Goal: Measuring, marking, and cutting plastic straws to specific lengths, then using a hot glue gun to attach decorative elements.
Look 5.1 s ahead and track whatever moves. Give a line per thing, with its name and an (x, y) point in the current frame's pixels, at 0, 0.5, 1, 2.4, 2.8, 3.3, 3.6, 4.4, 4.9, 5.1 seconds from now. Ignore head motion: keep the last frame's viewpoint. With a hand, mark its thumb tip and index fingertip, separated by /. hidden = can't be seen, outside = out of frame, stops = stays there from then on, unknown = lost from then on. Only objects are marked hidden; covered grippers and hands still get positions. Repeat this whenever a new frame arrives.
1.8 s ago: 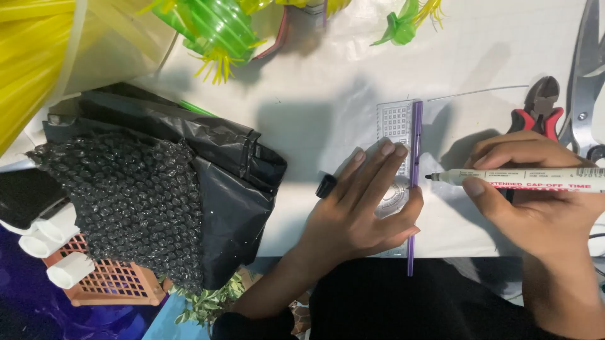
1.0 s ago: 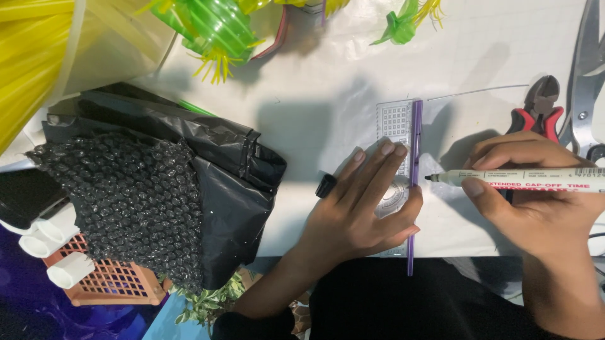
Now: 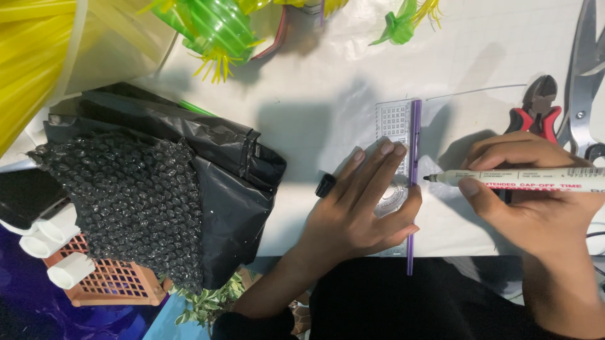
left hand: (424, 218)/(415, 192) (426, 215)/(415, 191) (427, 213)/(415, 196) (428, 211)/(414, 197) (428, 212)/(414, 196) (429, 214)/(413, 195) (428, 213)/(414, 195) (425, 214)/(415, 198) (429, 225)/(421, 190) (428, 226)/(417, 178)
right hand: (462, 173)/(480, 165) (455, 175)/(471, 173) (446, 179)/(464, 177) (446, 181)/(462, 176) (444, 182)/(456, 181) (446, 185)/(455, 180) (442, 183)/(457, 183) (457, 175)/(472, 166) (464, 168)/(485, 162) (462, 169)/(482, 162)

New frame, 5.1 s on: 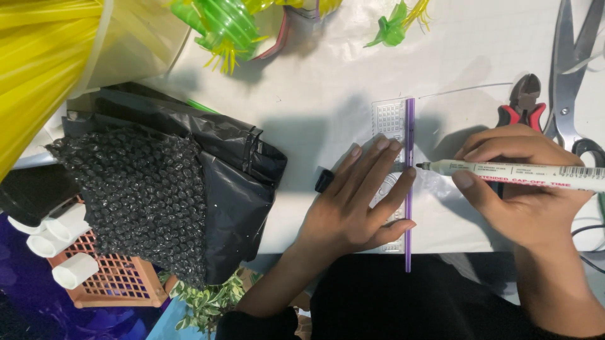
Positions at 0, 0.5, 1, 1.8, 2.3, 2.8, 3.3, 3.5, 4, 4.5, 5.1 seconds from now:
white marker pen: (515, 173) (524, 197) (511, 224) (508, 225) (505, 224) (506, 223) (519, 218) (554, 228) (513, 202) (463, 157) (474, 191)
purple plastic straw: (409, 184) (409, 184) (409, 184) (409, 184) (409, 184) (409, 184) (409, 184) (409, 184) (409, 184) (405, 174) (377, 177)
left hand: (422, 219)/(410, 172) (423, 221)/(409, 173) (422, 220)/(410, 172) (421, 221)/(411, 171) (422, 220)/(412, 171) (421, 222)/(410, 172) (423, 222)/(413, 171) (422, 222)/(414, 178) (403, 222)/(383, 217) (404, 227)/(389, 245) (389, 234)/(383, 253)
right hand: (454, 164)/(473, 157) (472, 182)/(484, 183) (440, 214)/(453, 209) (431, 213)/(446, 207) (431, 213)/(443, 206) (432, 211)/(445, 209) (450, 209)/(463, 201) (493, 201)/(517, 197) (527, 181)/(498, 170) (459, 176)/(447, 148) (496, 203)/(505, 193)

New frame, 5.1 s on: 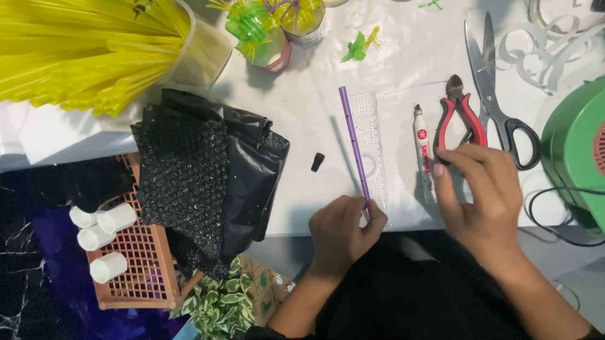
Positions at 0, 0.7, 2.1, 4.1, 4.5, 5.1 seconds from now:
white marker pen: (423, 154) (429, 172) (426, 220) hidden hidden hidden
black marker cap: (317, 161) (320, 162) (387, 219) hidden hidden hidden
left hand: (369, 201)/(363, 214) (317, 166)/(315, 159) (383, 226)/(389, 212) (345, 150)/(353, 123) (329, 131)/(335, 119) (332, 132)/(341, 139)
right hand: (441, 162)/(445, 152) (425, 176)/(434, 159) (442, 232)/(433, 206) unknown

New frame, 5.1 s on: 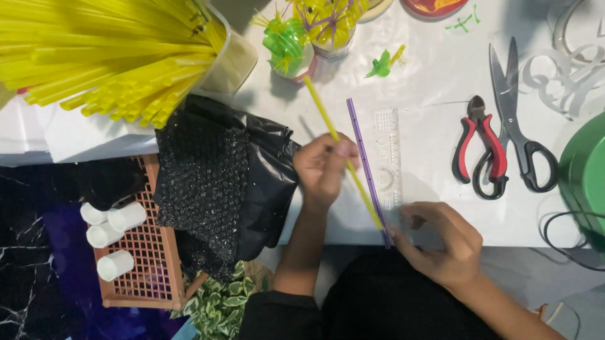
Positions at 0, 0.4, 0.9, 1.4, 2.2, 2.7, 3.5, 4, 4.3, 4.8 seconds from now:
purple plastic straw: (369, 174) (366, 173) (376, 173) (420, 155) (431, 137) (419, 154) (423, 120) (451, 155) (430, 183) (413, 165)
yellow plastic straw: (344, 154) (328, 155) (338, 148) (349, 141) (345, 136) stops
black-handled scissors: (510, 126) (510, 126) (510, 126) (510, 126) (510, 126) (506, 123) (542, 143) outside outside outside
left hand: (349, 146)/(357, 153) (327, 142)/(331, 163) (338, 135)/(337, 162) (361, 123)/(340, 115) (428, 129)/(427, 122) (414, 148)/(412, 148) (422, 119)/(426, 115) (445, 158)/(447, 156) (433, 189)/(439, 186) (416, 180)/(406, 138)
right hand: (392, 226)/(405, 211) (375, 211)/(388, 220) (387, 208)/(395, 212) (413, 210)/(407, 211) (397, 200)/(389, 197) (509, 175)/(535, 162) (534, 202)/(580, 184) (538, 222)/(588, 190) (514, 172)/(573, 155) (524, 168)/(573, 152)

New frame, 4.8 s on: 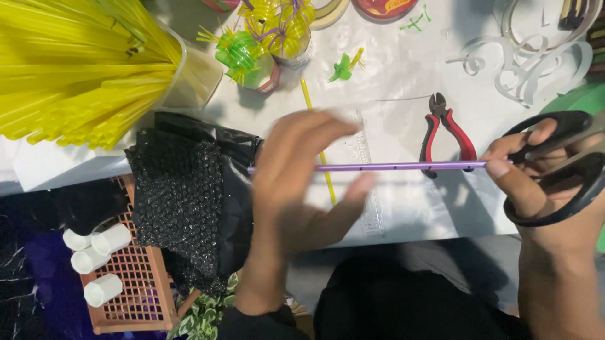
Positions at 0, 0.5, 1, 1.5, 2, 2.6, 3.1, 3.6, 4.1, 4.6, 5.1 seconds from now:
purple plastic straw: (380, 167) (362, 168) (356, 160) (360, 174) (349, 163) (340, 166) (340, 164) (320, 163) (327, 168) (341, 171) (344, 168)
black-handled scissors: (579, 151) (573, 157) (509, 183) (444, 207) (424, 185) (418, 185) (415, 185) (403, 185) (413, 201) (410, 199) (411, 193)
left hand: (371, 184)/(360, 143) (404, 172)/(405, 157) (388, 156)/(398, 153) (394, 168)/(402, 165) (383, 158)/(389, 157) (377, 160)/(384, 162) (374, 159)/(383, 164) (364, 157)/(375, 166) (369, 158)/(376, 151) (388, 161)/(391, 150) (393, 163)/(396, 162)
right hand: (490, 161)/(531, 141) (476, 167)/(566, 128) (496, 251)/(462, 220) (446, 272)/(419, 244) (425, 241)/(411, 233) (419, 227)/(409, 234) (413, 221)/(407, 238) (402, 219)/(405, 245) (416, 239)/(400, 248) (413, 239)/(399, 246) (416, 233)/(405, 239)

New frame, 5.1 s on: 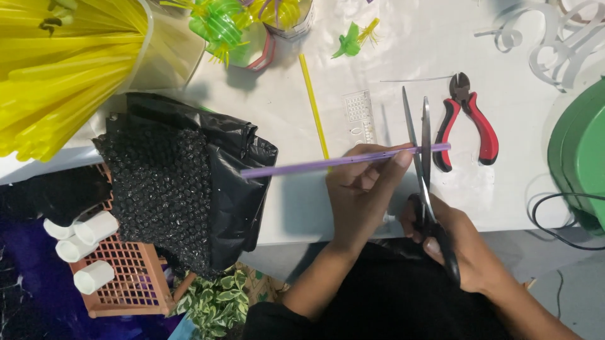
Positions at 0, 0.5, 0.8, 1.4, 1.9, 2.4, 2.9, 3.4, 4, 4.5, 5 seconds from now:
purple plastic straw: (346, 161) (343, 161) (342, 159) (351, 152) (358, 153) (362, 156) (363, 156) (353, 146) (331, 148) (355, 164) (374, 176)
black-handled scissors: (423, 191) (425, 189) (423, 188) (432, 187) (431, 193) (434, 191) (433, 188) (421, 178) (430, 185) (516, 165) (544, 166)
left hand: (404, 156)/(408, 155) (403, 154)/(409, 146) (400, 153)/(404, 143) (376, 150)/(382, 152) (384, 153)/(387, 160) (389, 155)/(392, 160) (389, 155)/(392, 159) (378, 143)/(385, 160) (369, 140)/(379, 153) (399, 166)/(403, 162) (420, 182)/(423, 172)
right hand: (427, 237)/(411, 237) (425, 234)/(412, 240) (425, 232)/(415, 241) (430, 232)/(414, 231) (434, 239)/(411, 231) (435, 238)/(411, 231) (431, 234)/(413, 233) (416, 215)/(407, 238) (431, 229)/(409, 238) (440, 204)/(461, 183) (443, 182)/(477, 166)

